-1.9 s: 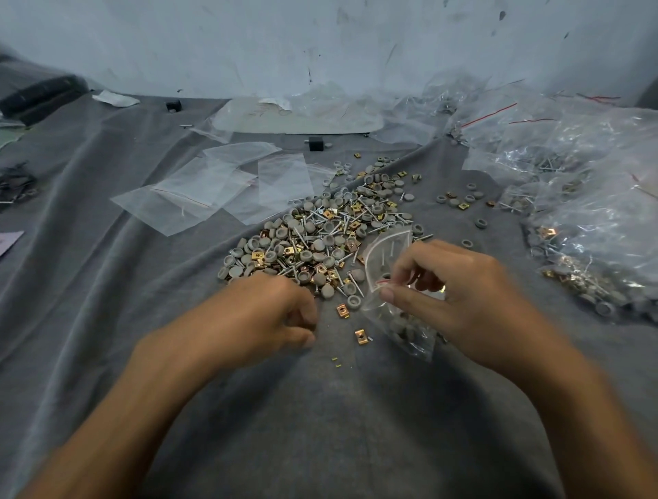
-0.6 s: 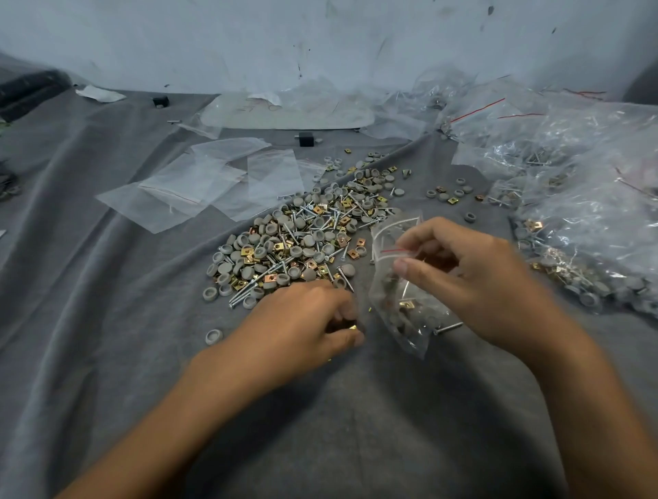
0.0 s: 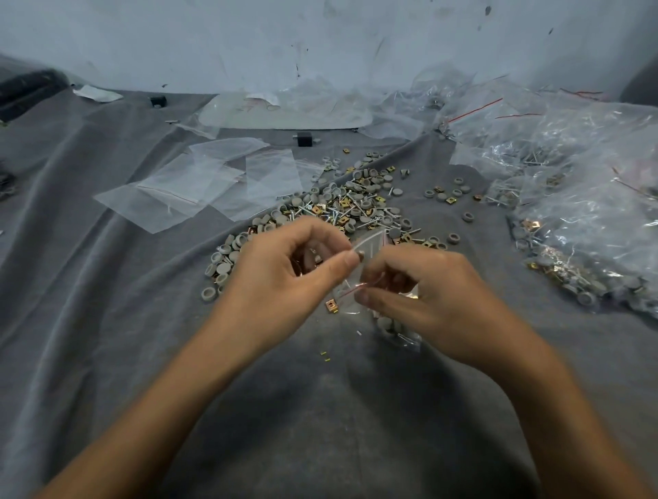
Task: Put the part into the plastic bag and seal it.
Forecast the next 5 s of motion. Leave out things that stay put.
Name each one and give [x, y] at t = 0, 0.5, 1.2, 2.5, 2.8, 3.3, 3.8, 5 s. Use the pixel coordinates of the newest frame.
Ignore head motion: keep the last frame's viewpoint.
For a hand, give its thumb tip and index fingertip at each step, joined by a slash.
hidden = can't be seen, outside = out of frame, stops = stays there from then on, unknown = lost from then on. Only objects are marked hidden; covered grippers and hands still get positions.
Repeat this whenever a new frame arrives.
small bunch of silver screws: [242, 293] [242, 293] [247, 286] [250, 287] [252, 277] [257, 260] [350, 225] hidden
left hand: [358, 261]/[352, 255] [250, 255]/[245, 263] [242, 295]/[237, 292] [250, 288]/[236, 295] [251, 302]/[235, 308] [257, 268]/[248, 279] [356, 233]/[353, 244] [289, 258]/[270, 270]
right hand: [356, 298]/[367, 294] [381, 278]/[386, 278] [380, 280]/[384, 282] [380, 281]/[386, 284] [377, 284]/[384, 286] [367, 290]/[372, 294] [354, 296]/[367, 295] [366, 292]/[375, 292]

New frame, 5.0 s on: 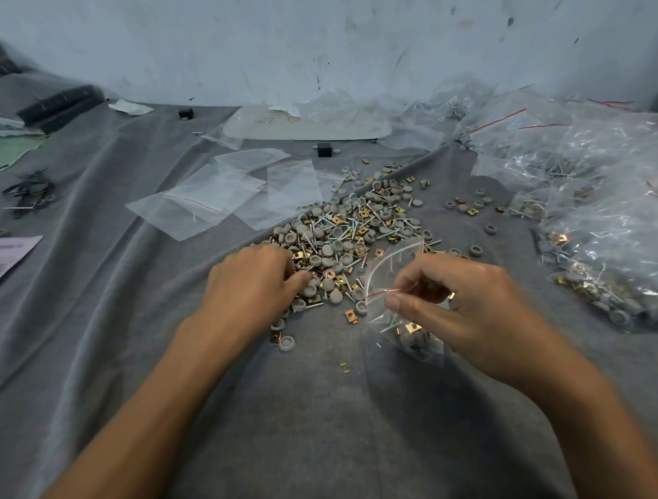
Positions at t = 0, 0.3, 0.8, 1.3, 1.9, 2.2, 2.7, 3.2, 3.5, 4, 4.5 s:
clear zip bag with screws, clips and caps: [404, 303] [403, 303] [406, 304] [408, 304] [406, 305] [403, 307] [402, 308] [399, 308] [401, 308] [418, 299] [414, 277]
silver screws: hidden hidden hidden hidden [301, 253] [320, 222] [382, 264] [382, 239] [370, 274] hidden hidden
left hand: [309, 268]/[290, 279] [302, 268]/[286, 277] [319, 263]/[306, 259] [315, 263]/[313, 261] [301, 255]/[299, 254] [305, 225]/[306, 224] [370, 271]/[367, 265] [374, 242]/[387, 233] [384, 243]/[391, 230] [410, 280]/[386, 257] [400, 235]/[402, 234]
right hand: [388, 304]/[397, 305] [389, 303]/[394, 305] [390, 304]/[398, 306] [391, 304]/[400, 305] [390, 305]/[399, 307] [384, 308]/[394, 307] [383, 311]/[393, 308] [380, 312]/[391, 309] [382, 310]/[393, 307] [404, 282]/[411, 281] [416, 256]/[437, 254]

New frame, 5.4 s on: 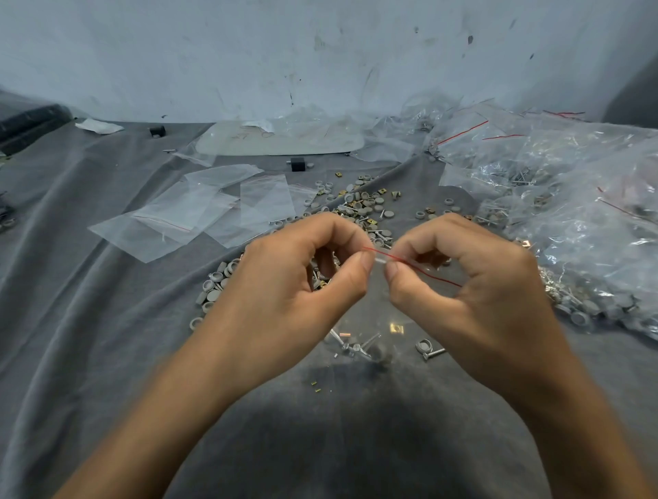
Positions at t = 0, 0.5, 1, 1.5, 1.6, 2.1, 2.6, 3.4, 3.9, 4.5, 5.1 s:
clear zip bag with screws, clips and caps: [380, 307] [380, 306] [369, 276] [325, 264] [345, 263] [596, 220] [446, 252] [535, 233] hidden hidden hidden
clear zip bag with red strip: [266, 202] [266, 202] [266, 202] [266, 202] [266, 202] [266, 202] [266, 202] [266, 202] [265, 199] [249, 185] [313, 215]
left hand: [373, 258]/[374, 261] [369, 256]/[371, 255] [338, 230]/[335, 231] unknown
right hand: [385, 266]/[389, 270] [403, 262]/[410, 267] [438, 250]/[440, 255] [353, 277]/[355, 290] [378, 257]/[381, 281] [606, 233]/[592, 229] [471, 233]/[459, 221] [521, 229]/[517, 224] [463, 226]/[453, 214] [438, 231]/[423, 226] [394, 242]/[368, 228]

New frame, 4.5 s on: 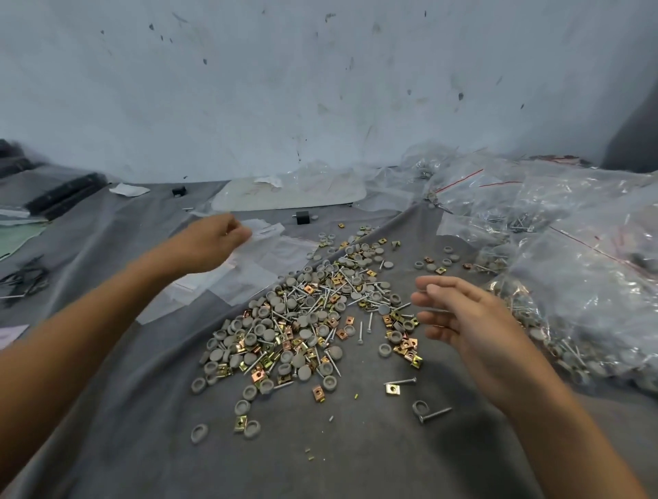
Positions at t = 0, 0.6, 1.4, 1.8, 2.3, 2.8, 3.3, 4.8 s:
clear zip bag with red strip: [252, 247] [298, 285] [280, 339] [277, 347] [272, 442] [332, 383] [336, 368] hidden
left hand: [251, 228]/[240, 243] [239, 279]/[266, 279] [268, 332]/[270, 326] [254, 313]/[266, 345] [337, 432]/[346, 372] [322, 384]/[353, 394] [342, 422]/[342, 378] [280, 333]/[282, 309]
right hand: [427, 289]/[413, 284] [376, 307]/[354, 293] [355, 335]/[361, 330] [338, 368]/[319, 351] [325, 392]/[339, 406] [367, 320]/[377, 331] [384, 315]/[399, 329] unknown

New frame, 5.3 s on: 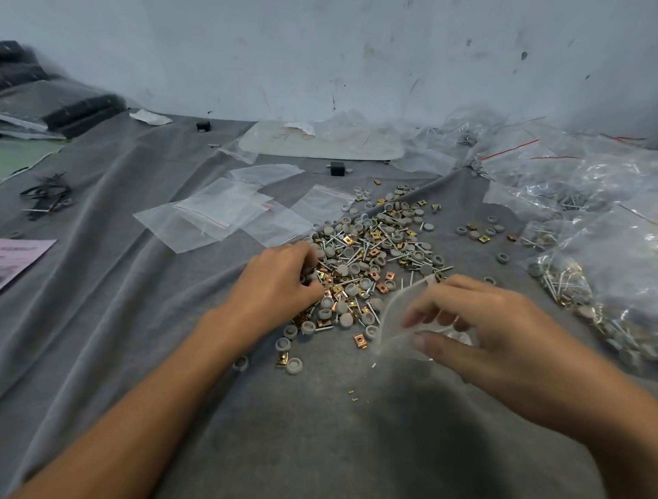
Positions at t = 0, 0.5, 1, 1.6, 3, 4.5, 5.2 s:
clear zip bag with red strip: [422, 319] [417, 294] [412, 303] [402, 307] [407, 313] [402, 314] [385, 281]
round grey plastic caps: [308, 275] [320, 266] [375, 288] [372, 272] [367, 278] [380, 334] [395, 311]
left hand: [319, 280]/[316, 270] [330, 271]/[330, 257] [383, 296]/[393, 272] [377, 279]/[384, 263] [370, 281]/[380, 267] [374, 303]/[393, 296] [324, 286]/[354, 237]
right hand: [410, 348]/[401, 335] [399, 314]/[402, 301] [380, 309]/[403, 280] [377, 312]/[398, 285] [388, 313]/[402, 290] [382, 318]/[396, 294] [442, 267]/[432, 269]

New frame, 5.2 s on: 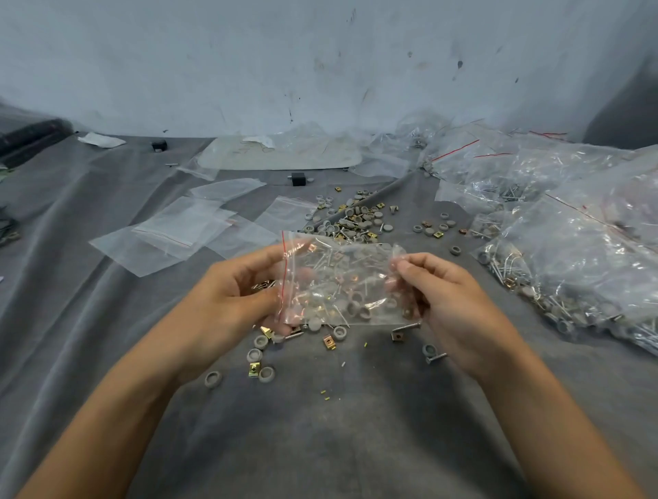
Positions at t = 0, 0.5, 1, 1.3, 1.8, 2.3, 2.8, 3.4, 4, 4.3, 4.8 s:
clear zip bag with red strip: [344, 283] [368, 324] [382, 355] [381, 362] [417, 290] [450, 327] [389, 347] stops
round grey plastic caps: [357, 310] [370, 350] [385, 369] [385, 376] hidden hidden hidden hidden hidden hidden hidden
round grey plastic cap: hidden hidden hidden hidden hidden hidden [292, 299] [346, 322] hidden hidden hidden
left hand: [287, 294]/[311, 245] [312, 330]/[349, 280] [324, 337]/[365, 296] [318, 338]/[369, 306] [233, 273]/[249, 272] [293, 330]/[283, 312] [296, 300]/[300, 300] [348, 302]/[345, 276] [301, 304]/[300, 303] [313, 298]/[312, 297] [311, 299]/[318, 295]
right hand: [396, 264]/[387, 267] [432, 259]/[405, 256] [372, 322]/[353, 321] [357, 341]/[348, 332] [425, 267]/[435, 279] [431, 299]/[463, 310] [370, 332]/[399, 338] [352, 335]/[376, 338] [364, 331]/[385, 334] [360, 338]/[373, 335] [359, 342]/[370, 329]

